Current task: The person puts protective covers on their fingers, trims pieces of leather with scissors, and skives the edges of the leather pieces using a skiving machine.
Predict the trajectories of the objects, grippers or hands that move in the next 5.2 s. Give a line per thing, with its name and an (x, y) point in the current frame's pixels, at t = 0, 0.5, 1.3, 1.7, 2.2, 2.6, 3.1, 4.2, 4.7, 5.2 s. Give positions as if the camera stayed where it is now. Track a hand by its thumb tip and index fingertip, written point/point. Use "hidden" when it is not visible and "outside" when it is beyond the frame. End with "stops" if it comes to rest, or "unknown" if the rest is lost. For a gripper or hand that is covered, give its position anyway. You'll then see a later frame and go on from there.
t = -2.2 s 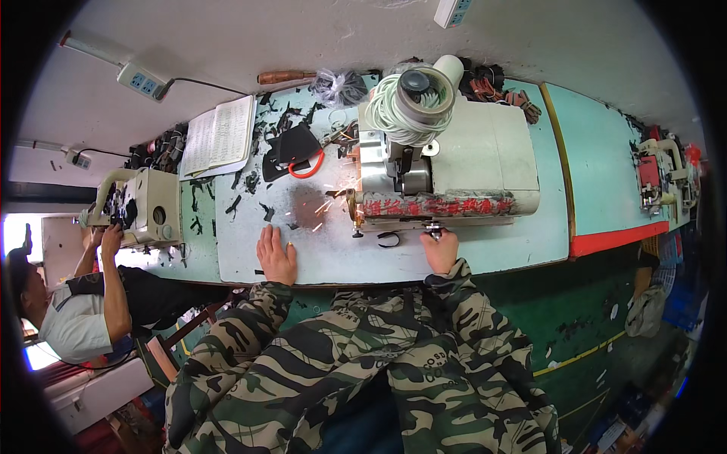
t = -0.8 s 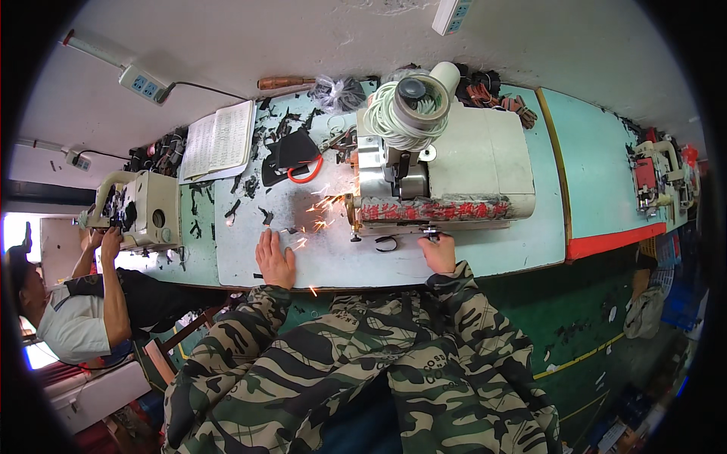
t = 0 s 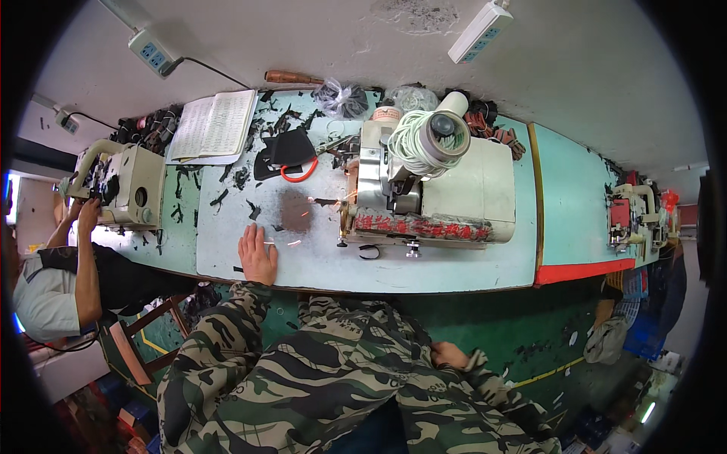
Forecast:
orange finger cover: hidden hidden hidden hidden hidden hidden (348, 276) (343, 258) (353, 260) (315, 222)
left hand: (271, 247)/(261, 228) (272, 246)/(261, 227) (343, 281)/(340, 260) (409, 294)/(405, 278) (433, 345)/(438, 340) (428, 296)/(429, 302) (347, 270)/(352, 267) (336, 263)/(333, 264) (347, 266)/(345, 267) (317, 222)/(316, 230)
right hand: (425, 355)/(423, 351) (431, 360)/(433, 357) (416, 350)/(411, 343) (433, 368)/(427, 362) (449, 366)/(447, 361) (428, 304)/(431, 301) (396, 250)/(397, 253) stops

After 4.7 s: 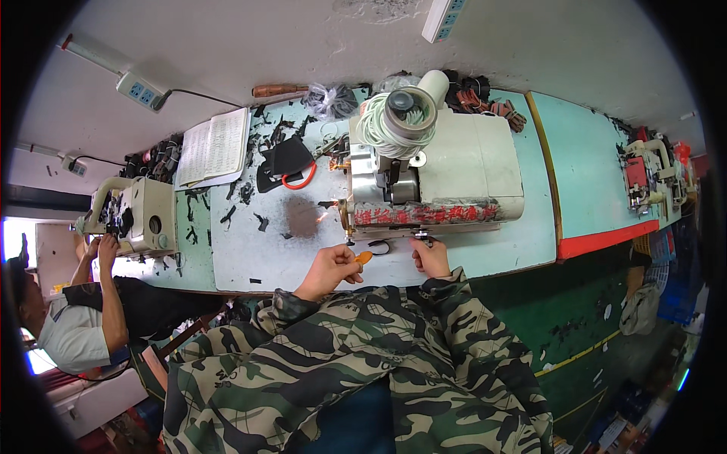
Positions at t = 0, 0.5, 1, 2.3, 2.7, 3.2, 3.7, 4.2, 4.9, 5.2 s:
orange finger cover: (363, 258) (323, 225) (326, 240) (352, 251) (386, 262) (372, 234) (395, 249) (411, 255) (416, 251) (429, 240)
left hand: (358, 264)/(356, 266) (325, 224)/(325, 232) (325, 248)/(325, 246) (342, 255)/(346, 254) (373, 262)/(378, 259) (359, 235)/(362, 233) (391, 253)/(391, 248) (407, 251)/(403, 249) (406, 250)/(400, 248) (418, 263)/(414, 252)
right hand: (413, 241)/(414, 246) (414, 241)/(416, 245) (414, 241)/(416, 246) (413, 239)/(415, 248) (399, 248)/(392, 256) (409, 242)/(410, 241) (397, 256)/(398, 247) (407, 261)/(412, 250) (422, 251)/(425, 237) (428, 239)/(434, 227)

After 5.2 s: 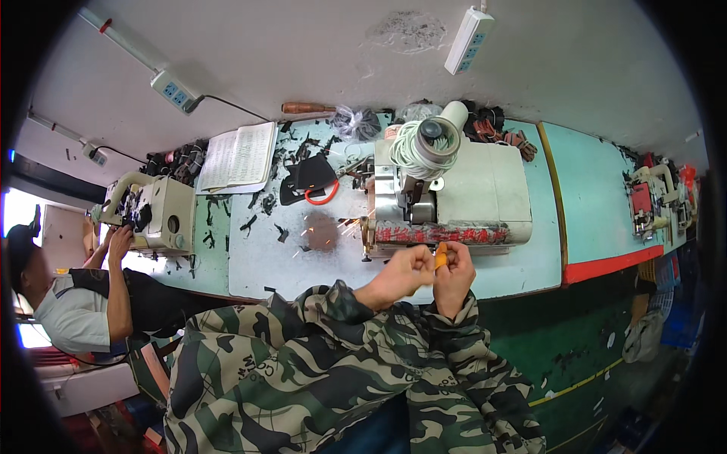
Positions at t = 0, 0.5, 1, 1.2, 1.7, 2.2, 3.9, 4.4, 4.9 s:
orange finger cover: (441, 258) (419, 265) (409, 269) (406, 259) (391, 264) (334, 184) (348, 182) (348, 183) (347, 203)
left hand: (430, 278)/(427, 267) (421, 265)/(418, 252) (416, 268)/(420, 269) (408, 257)/(412, 247) (400, 258)/(407, 248) (332, 190)/(341, 191) (352, 179)/(358, 186) (352, 181)/(360, 185) (348, 201)/(354, 198)
right hand: (440, 257)/(445, 246) (424, 268)/(433, 257) (414, 275)/(428, 261) (404, 272)/(417, 255) (390, 272)/(403, 260) (433, 265)/(439, 267) (424, 261)/(429, 259) stops

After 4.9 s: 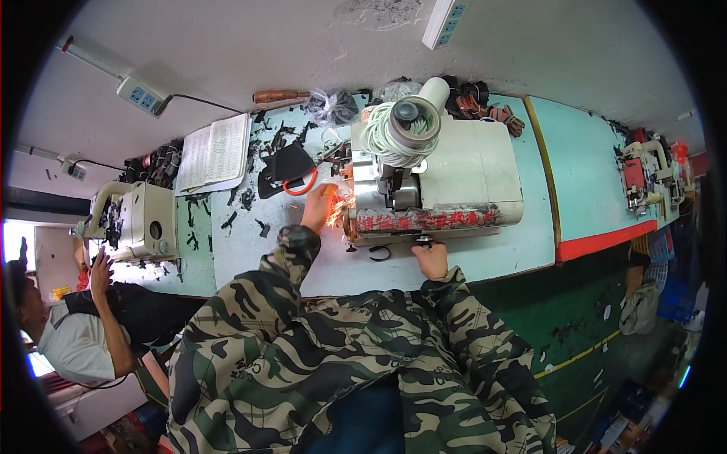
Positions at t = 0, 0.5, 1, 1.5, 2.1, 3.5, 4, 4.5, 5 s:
orange finger cover: (331, 191) (340, 244) (345, 250) stops
left hand: (332, 189)/(338, 186) (344, 241)/(350, 243) (349, 246)/(358, 249) stops

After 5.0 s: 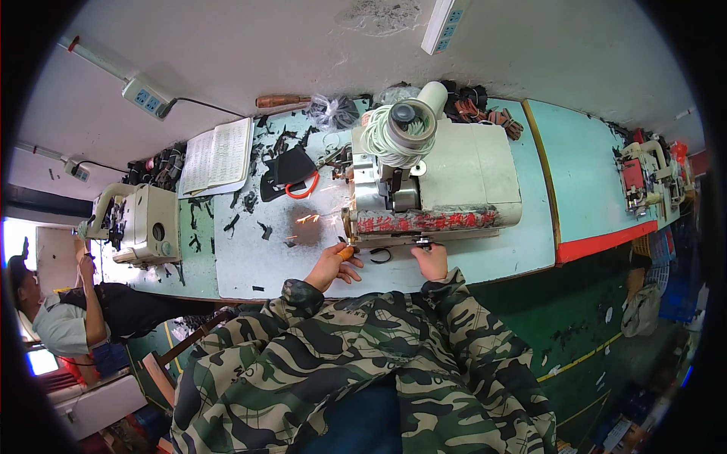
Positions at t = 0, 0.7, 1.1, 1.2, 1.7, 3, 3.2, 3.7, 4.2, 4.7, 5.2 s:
red-handled scissors: (302, 186) (302, 186) (302, 186) (302, 186) (302, 186) (321, 232) (317, 222) (311, 241) (315, 247) (310, 237) (300, 222)
black leather piece: (293, 165) (293, 165) (293, 165) (293, 165) (286, 166) (271, 159) (274, 174) (265, 187) (269, 191) (264, 191) (257, 192)
orange finger cover: (345, 253) (346, 253) (347, 248) (326, 232) hidden (278, 177) (273, 192) (284, 193) (290, 208) (286, 212) (279, 216)
left hand: (345, 252)/(355, 252) (347, 251)/(356, 251) (347, 245)/(353, 245) (328, 229)/(331, 228) (281, 175)/(274, 176) (279, 177)/(279, 172) (270, 189)/(277, 185) (281, 189)/(287, 188) (293, 204)/(298, 205) (290, 213)/(294, 221) (282, 217)/(284, 222)
right hand: (413, 248)/(417, 248) (414, 248)/(421, 249) (419, 248)/(424, 248) (419, 248)/(423, 248) (405, 270)/(408, 273) (315, 218)/(316, 236) (313, 208)/(309, 220) (294, 232)/(310, 239) (295, 245)/(310, 246) (289, 234)/(308, 232) (281, 219)/(299, 223)

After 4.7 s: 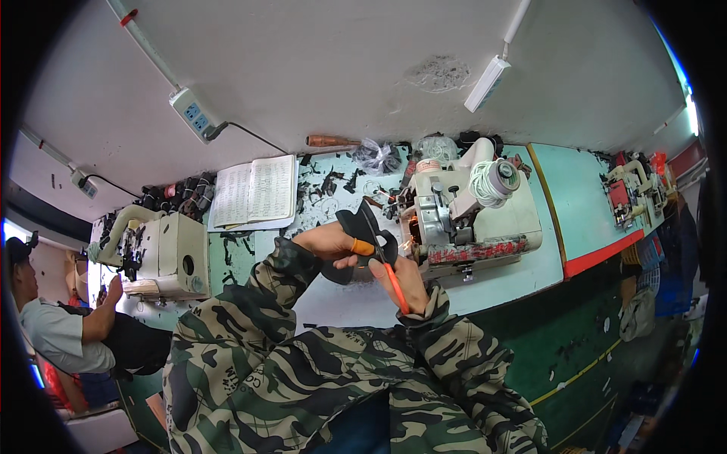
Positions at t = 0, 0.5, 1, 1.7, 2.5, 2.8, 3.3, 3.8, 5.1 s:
red-handled scissors: (387, 270) (381, 256) (385, 240) (365, 243) (364, 216) stops
black leather piece: (361, 226) (352, 227) (337, 216) (337, 260) (449, 262) (446, 240) (487, 233) (509, 255) (468, 247)
orange finger cover: (362, 247) (353, 251) (344, 236) (314, 261) (427, 266) (415, 240) (437, 247) (465, 267) (427, 256)
left hand: (368, 248)/(369, 256) (358, 252)/(357, 257) (351, 238)/(358, 240) (316, 258)/(320, 264) (430, 259)/(432, 265) (423, 239)/(421, 250) (448, 246)/(443, 255) (474, 263)/(477, 275) (428, 245)/(432, 248)
right hand: (370, 268)/(379, 267) (366, 253)/(372, 258) (368, 243)/(378, 235) (355, 250)/(369, 235) (449, 270)/(444, 273) (466, 249)/(466, 243) (474, 247)/(478, 238) (495, 265)/(489, 264) (487, 266)/(476, 268)

